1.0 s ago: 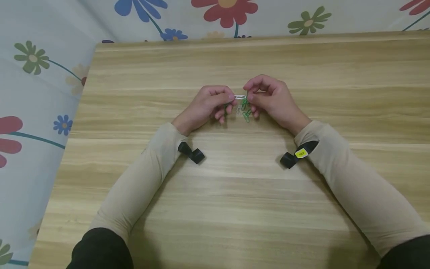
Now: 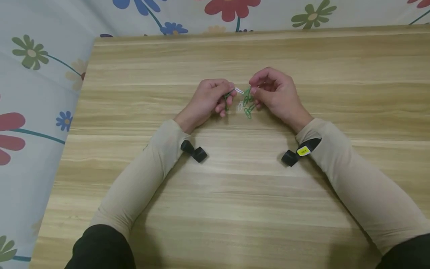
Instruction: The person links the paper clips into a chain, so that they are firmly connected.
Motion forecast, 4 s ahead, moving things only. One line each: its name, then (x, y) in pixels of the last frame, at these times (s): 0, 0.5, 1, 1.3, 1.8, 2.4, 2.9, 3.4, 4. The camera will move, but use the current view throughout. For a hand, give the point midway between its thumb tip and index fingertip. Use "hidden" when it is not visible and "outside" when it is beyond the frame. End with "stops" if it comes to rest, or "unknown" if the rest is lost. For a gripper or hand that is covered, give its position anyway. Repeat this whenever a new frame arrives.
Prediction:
paper clip chain: (228, 97) (230, 99) (231, 107) (232, 108) (234, 104) (231, 105) (226, 104) (230, 111) (232, 113)
green paper clip: (249, 91) (247, 92) (245, 93) (245, 93) (252, 83) (243, 88) (238, 81) (244, 87) (248, 94)
left hand: (231, 92) (232, 95) (232, 96) (230, 99) (237, 93) (234, 97) (232, 92) (237, 98) (240, 103)
right hand: (246, 89) (244, 90) (243, 90) (243, 89) (251, 80) (243, 84) (244, 92) (247, 93) (252, 86)

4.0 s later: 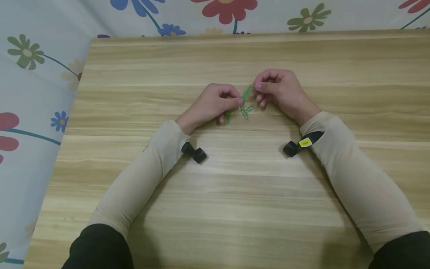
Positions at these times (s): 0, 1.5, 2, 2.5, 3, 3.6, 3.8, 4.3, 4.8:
paper clip chain: (229, 114) (224, 107) (224, 105) (224, 105) (224, 105) (231, 107) (231, 109) (222, 106) (222, 101)
yellow paper clip: hidden (254, 87) (254, 87) (250, 87) (243, 91) (246, 91) (243, 95) (234, 96) (228, 83)
green paper clip: (250, 89) (238, 86) (237, 84) (237, 91) (237, 91) hidden hidden hidden hidden
left hand: (237, 104) (229, 95) (229, 95) (228, 97) (227, 96) (234, 100) (234, 100) (228, 97) (223, 91)
right hand: (249, 87) (257, 79) (255, 90) (246, 91) (239, 95) (245, 92) (243, 95) (243, 93) (238, 100)

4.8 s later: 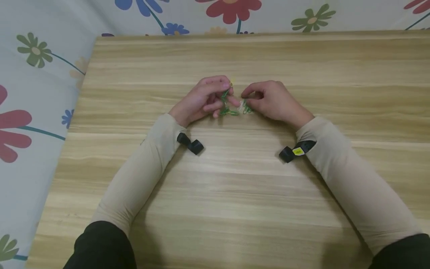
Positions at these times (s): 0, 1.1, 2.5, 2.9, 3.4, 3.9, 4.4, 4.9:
paper clip chain: (224, 102) (229, 114) (230, 114) (230, 114) (233, 110) (231, 114) (229, 110) (223, 105)
yellow paper clip: (230, 84) (242, 95) (242, 95) (243, 96) (244, 100) (239, 103) (227, 97) (227, 97)
green paper clip: (245, 103) (246, 97) (246, 96) (248, 94) (250, 90) (243, 94) (238, 85) (239, 85)
left hand: (225, 91) (231, 102) (231, 101) (231, 103) (237, 102) (235, 103) (227, 96) (228, 95)
right hand: (240, 100) (246, 95) (245, 95) (246, 94) (248, 91) (241, 95) (248, 102) (254, 110)

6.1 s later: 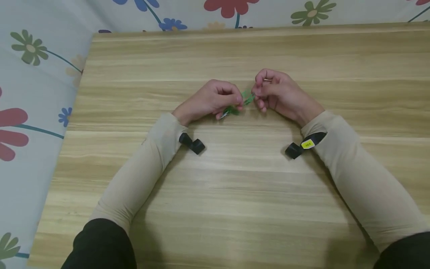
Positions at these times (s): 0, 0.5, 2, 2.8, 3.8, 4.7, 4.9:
green paper clip: (251, 96) (249, 99) (237, 85) (233, 79) stops
left hand: (237, 104) (239, 110) (228, 95) stops
right hand: (253, 91) (251, 92) (241, 87) (242, 90) (243, 113) (247, 117) (247, 112)

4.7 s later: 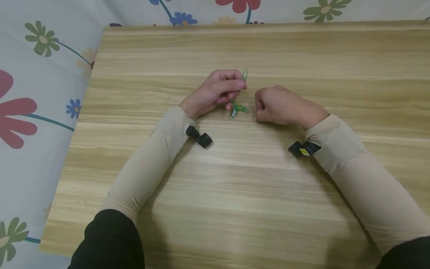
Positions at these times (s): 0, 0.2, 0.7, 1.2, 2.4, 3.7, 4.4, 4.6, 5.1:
white paper clip: (251, 100) (251, 100) (251, 100) (251, 100) (273, 102) (272, 106) (264, 81) stops
green paper clip: (245, 74) (245, 74) (245, 73) (245, 72) (246, 72) (246, 73) (253, 88) (254, 89) (251, 83)
left hand: (239, 89) (238, 89) (238, 88) (238, 87) (239, 86) (239, 88) (244, 96) (243, 97) (238, 91)
right hand: (257, 113) (257, 108) (260, 106) (254, 105) (260, 106) (265, 109) (255, 92) stops

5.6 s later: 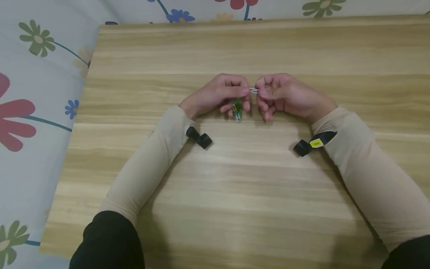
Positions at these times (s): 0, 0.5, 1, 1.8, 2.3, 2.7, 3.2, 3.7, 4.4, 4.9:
paper clip chain: (238, 106) (238, 105) (238, 105) (239, 106) (240, 97) (240, 100) (245, 102) (253, 89) (302, 48) (325, 43)
yellow paper clip: hidden hidden hidden hidden hidden hidden hidden (252, 89) (316, 38) (346, 30)
white paper clip: (253, 90) (249, 81) (250, 77) (251, 84) (260, 74) (252, 83) (257, 79) (273, 58) outside hidden
green paper clip: (260, 89) (260, 89) (263, 97) (256, 80) (269, 65) (265, 66) (261, 67) (283, 44) hidden hidden
right hand: (254, 94) (256, 87) (261, 97) (252, 82) (267, 65) (256, 86) (250, 77) (270, 53) outside unknown

